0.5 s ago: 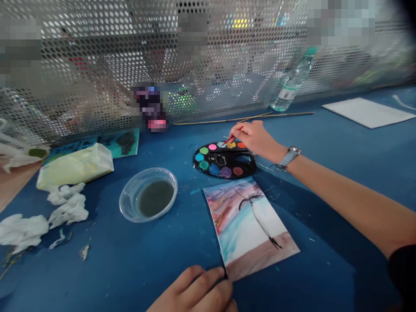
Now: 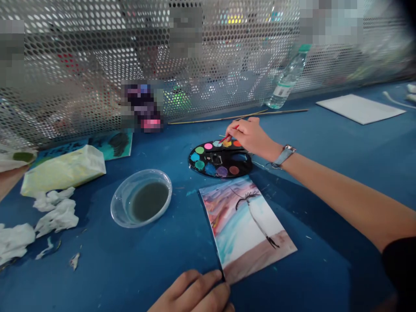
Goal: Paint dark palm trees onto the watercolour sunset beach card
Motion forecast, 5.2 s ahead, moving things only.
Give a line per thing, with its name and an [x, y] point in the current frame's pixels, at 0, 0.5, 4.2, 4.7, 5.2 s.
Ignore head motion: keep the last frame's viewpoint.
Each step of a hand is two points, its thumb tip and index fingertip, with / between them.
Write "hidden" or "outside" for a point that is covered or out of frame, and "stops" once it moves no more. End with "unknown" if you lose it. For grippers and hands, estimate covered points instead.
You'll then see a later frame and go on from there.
thin red paintbrush: [231, 133] [230, 136] [301, 232] [307, 227] [291, 241]
right hand: [230, 127]/[228, 136] [229, 129]/[229, 139] [315, 229]/[297, 224] [322, 228]/[302, 222] [301, 264]/[279, 253]

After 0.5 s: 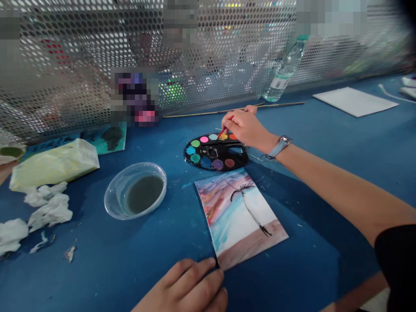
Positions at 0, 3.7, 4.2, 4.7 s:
thin red paintbrush: [226, 129] [292, 220] [298, 215] [282, 228]
right hand: [224, 121]/[224, 131] [305, 217]/[288, 213] [311, 215]/[293, 211] [291, 249]/[270, 241]

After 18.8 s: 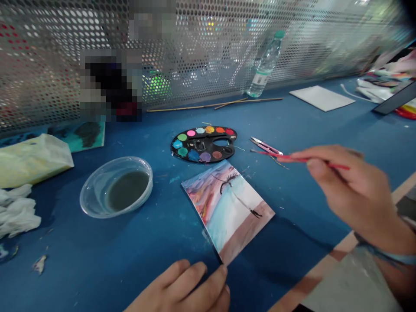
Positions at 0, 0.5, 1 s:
thin red paintbrush: [300, 159] [136, 172] [141, 123]
right hand: [304, 161]/[285, 160] [121, 179]/[131, 189] [133, 101]/[141, 119]

